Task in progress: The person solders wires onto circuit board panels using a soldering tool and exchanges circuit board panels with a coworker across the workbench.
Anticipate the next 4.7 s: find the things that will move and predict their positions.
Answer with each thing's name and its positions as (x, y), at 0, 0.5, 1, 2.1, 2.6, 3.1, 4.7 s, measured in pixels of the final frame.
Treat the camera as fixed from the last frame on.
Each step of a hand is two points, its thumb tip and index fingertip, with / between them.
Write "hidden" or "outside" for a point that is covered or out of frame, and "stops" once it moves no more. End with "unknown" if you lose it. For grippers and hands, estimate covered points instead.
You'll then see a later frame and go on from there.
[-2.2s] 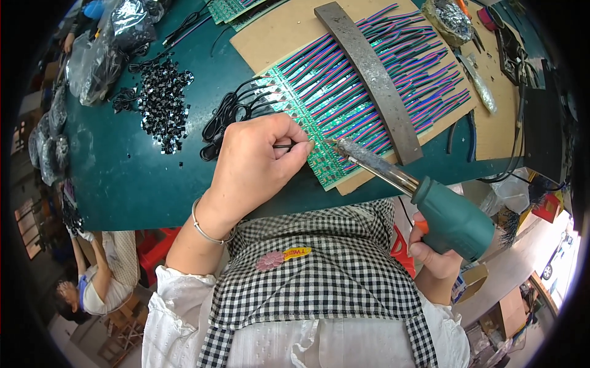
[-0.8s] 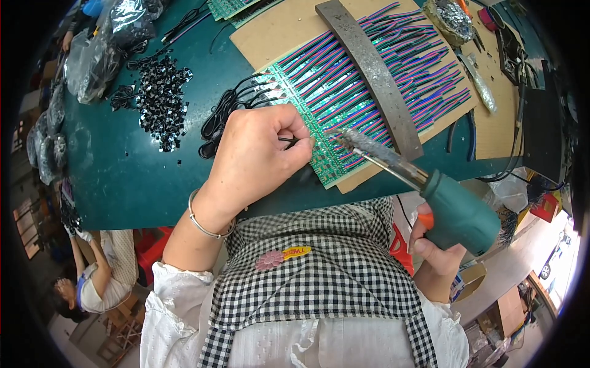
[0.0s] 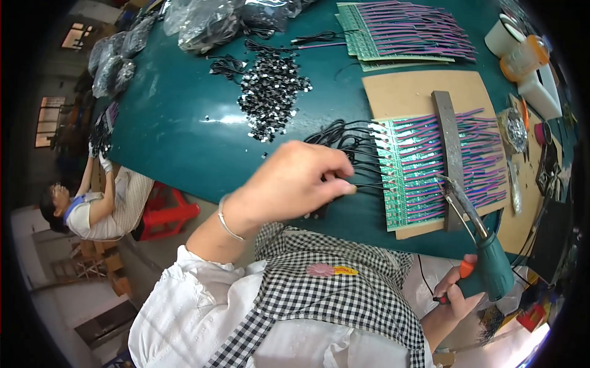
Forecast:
green soldering gun: (489, 262) (490, 257) (488, 246) (479, 216) (473, 210) (475, 250) (462, 282)
black USB cable: (321, 208) (334, 189) stops
black USB cable: (226, 66) (228, 65) (245, 53) (384, 229) (383, 228) (366, 190) (372, 198)
left hand: (343, 180)/(344, 169) (240, 70)/(240, 65) (264, 59)/(265, 61) (401, 232)/(402, 229) (399, 228)/(400, 225) (383, 193)/(377, 195) (384, 196)/(382, 193)
right hand: (453, 286)/(471, 250) (452, 283)/(471, 248) (444, 267)/(468, 232) (425, 233)/(455, 204) (417, 234)/(448, 204) (423, 264)/(454, 233) (427, 306)/(450, 274)

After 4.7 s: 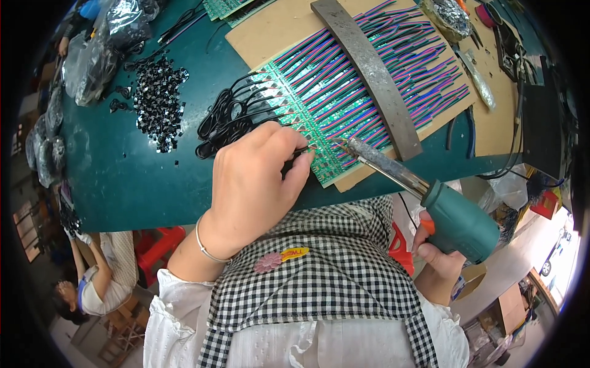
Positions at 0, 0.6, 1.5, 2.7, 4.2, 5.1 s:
green soldering gun: (452, 216) (442, 221) (463, 208) (469, 184) (411, 147) (451, 195)
black USB cable: (291, 160) (292, 159) (295, 157) (229, 170) stops
black USB cable: hidden hidden hidden (117, 110) (306, 209) (292, 169)
left hand: (304, 152)/(298, 150) (310, 151)/(300, 153) (307, 149)/(301, 151) (128, 94)/(131, 93) (334, 205)/(331, 204) (309, 162)/(301, 166)
right hand: (416, 257)/(432, 210) (409, 253)/(422, 218) (427, 246)/(434, 195) (422, 225)/(438, 172) (353, 207)/(375, 152) (403, 238)/(421, 184)

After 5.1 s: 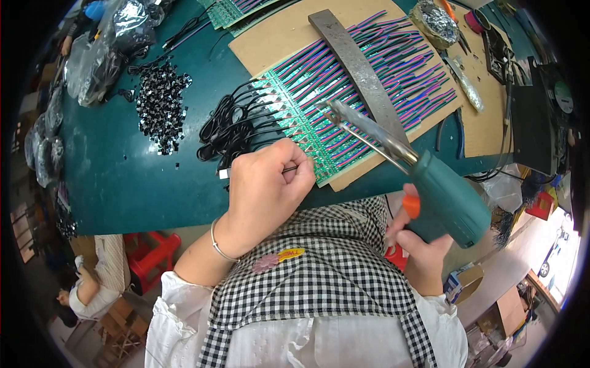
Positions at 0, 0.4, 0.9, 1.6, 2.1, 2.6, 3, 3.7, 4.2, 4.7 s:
green soldering gun: (442, 191) (434, 217) (446, 214) (441, 218) (455, 213) (441, 218) (450, 213) (457, 216) (451, 222) (439, 223)
black USB cable: (289, 170) (295, 168) stops
right hand: (397, 235)/(413, 183) (401, 257)/(413, 219) (409, 251)/(418, 209) (407, 248)/(416, 213) (422, 250)/(429, 208) (408, 250)/(423, 204) (413, 247)/(425, 205) (426, 251)/(431, 205) (419, 259)/(426, 214) (406, 254)/(415, 215)

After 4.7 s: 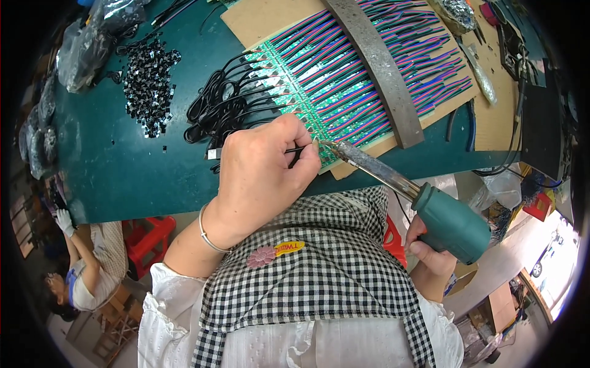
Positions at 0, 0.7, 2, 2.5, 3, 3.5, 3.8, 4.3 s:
green soldering gun: (445, 219) (472, 209) (482, 207) (481, 208) (482, 205) (486, 194) (500, 181) (512, 153)
black USB cable: (295, 154) (297, 155) (300, 136) (312, 135) (292, 155) (272, 175) (261, 187) (261, 187)
left hand: (309, 142)/(301, 147) (311, 141)/(303, 147) (306, 135)/(322, 123) (315, 138)/(325, 125) (272, 143)/(301, 136) (280, 152)/(275, 139) (230, 136)/(209, 135) (90, 142)/(90, 141)
right hand: (408, 249)/(421, 209) (433, 245)/(444, 193) (443, 241)/(453, 191) (444, 241)/(455, 191) (442, 239)/(453, 189) (449, 228)/(457, 180) (459, 213)/(472, 165) (469, 176)/(482, 144)

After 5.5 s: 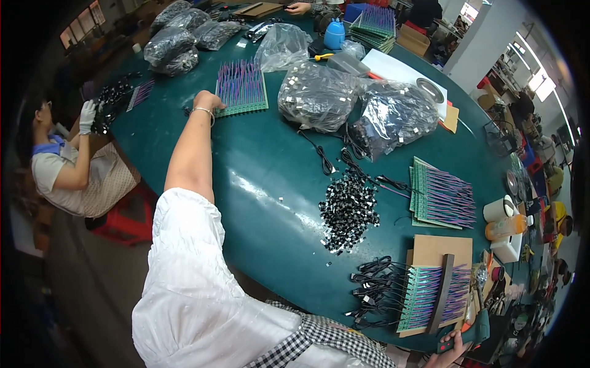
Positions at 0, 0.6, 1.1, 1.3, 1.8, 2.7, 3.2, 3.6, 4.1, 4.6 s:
green soldering gun: (478, 327) (483, 335) (487, 339) (489, 334) (483, 331) (463, 315) (464, 315) (465, 317) (465, 320) (466, 323)
green circuit board panel with colored wires: (242, 88) (245, 90) (238, 129) (239, 131) (263, 149) (430, 289) (430, 290) (432, 292) (433, 294) (445, 297)
left hand: (230, 106)/(214, 105) (238, 108)/(215, 99) (220, 144)/(198, 127) (224, 146)/(199, 121) (229, 157)/(234, 143) (377, 294)/(378, 272) (378, 295)/(377, 271) (375, 294)/(375, 271) (381, 298)/(380, 276) (372, 297)/(374, 267)
right hand: (458, 332)/(459, 331) (466, 338)/(467, 336) (469, 342)/(468, 339) (470, 338)/(480, 327) (460, 338)/(472, 322) (430, 325)/(447, 305) (429, 326)/(447, 305) unknown

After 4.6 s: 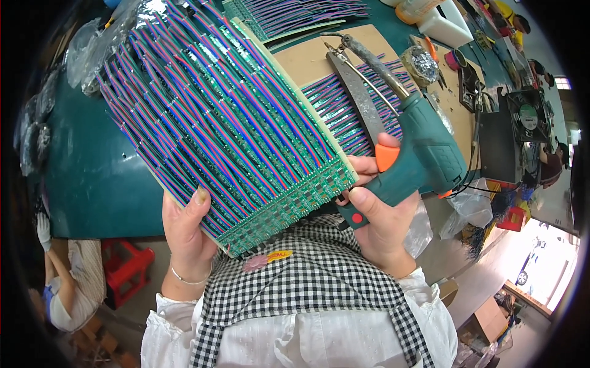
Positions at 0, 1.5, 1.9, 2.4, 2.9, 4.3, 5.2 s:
green soldering gun: (426, 141) (417, 135) (419, 138) (420, 135) (425, 138) (452, 181) (446, 180)
green circuit board panel with colored wires: (229, 131) (241, 141) (247, 139) (249, 138) (252, 136) (248, 151) (317, 105)
left hand: (201, 191)/(193, 152) (226, 176)/(221, 144) (232, 171)/(229, 144) (235, 167)/(232, 141) (234, 164)/(231, 135) (202, 153)/(237, 104) (272, 72)/(267, 60)
right hand: (356, 189)/(383, 135) (371, 165)/(389, 123) (370, 170)/(389, 126) (370, 168)/(393, 125) (375, 175)/(400, 127) (395, 181)/(432, 146) (389, 190)/(420, 155)

